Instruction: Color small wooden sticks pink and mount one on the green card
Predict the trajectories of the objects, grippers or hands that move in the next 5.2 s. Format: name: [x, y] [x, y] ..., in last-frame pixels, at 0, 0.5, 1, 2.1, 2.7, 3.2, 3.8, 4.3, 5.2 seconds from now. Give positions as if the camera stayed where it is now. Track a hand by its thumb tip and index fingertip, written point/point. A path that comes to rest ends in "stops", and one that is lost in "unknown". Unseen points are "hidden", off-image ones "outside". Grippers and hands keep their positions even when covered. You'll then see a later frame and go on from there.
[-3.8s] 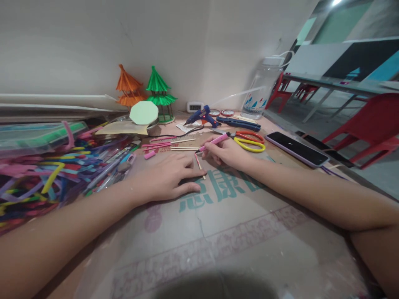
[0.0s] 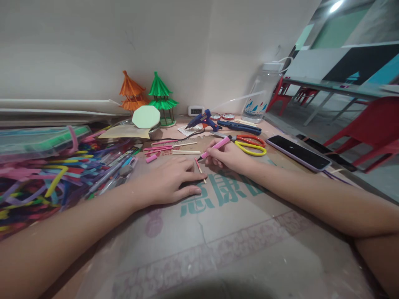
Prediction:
left hand: [201, 191]/[207, 180] [201, 190]/[208, 179] [201, 190]/[208, 178] [201, 189]/[208, 178] [202, 189]/[207, 182] [201, 189]/[207, 181] [201, 189]/[207, 182] [200, 189]/[208, 181] [197, 174]/[203, 165]
right hand: [205, 150]/[207, 153] [205, 151]/[208, 155] [205, 153]/[209, 157] [203, 159]/[206, 160] [204, 160]/[207, 162] [206, 164]/[208, 166] [205, 161]/[207, 163] [204, 158]/[206, 161] [206, 163]/[207, 165]

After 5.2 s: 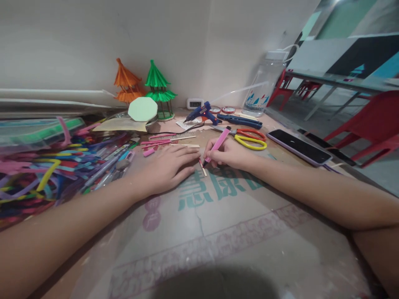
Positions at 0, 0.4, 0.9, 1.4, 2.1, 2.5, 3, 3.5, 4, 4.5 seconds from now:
right hand: [205, 157]/[207, 159] [205, 148]/[207, 153] [206, 155]/[208, 159] [207, 156]/[209, 162] [205, 151]/[208, 155] [208, 145]/[212, 149] [208, 150]/[210, 153] [205, 151]/[207, 154] [205, 150]/[207, 154] [207, 156]/[209, 160]

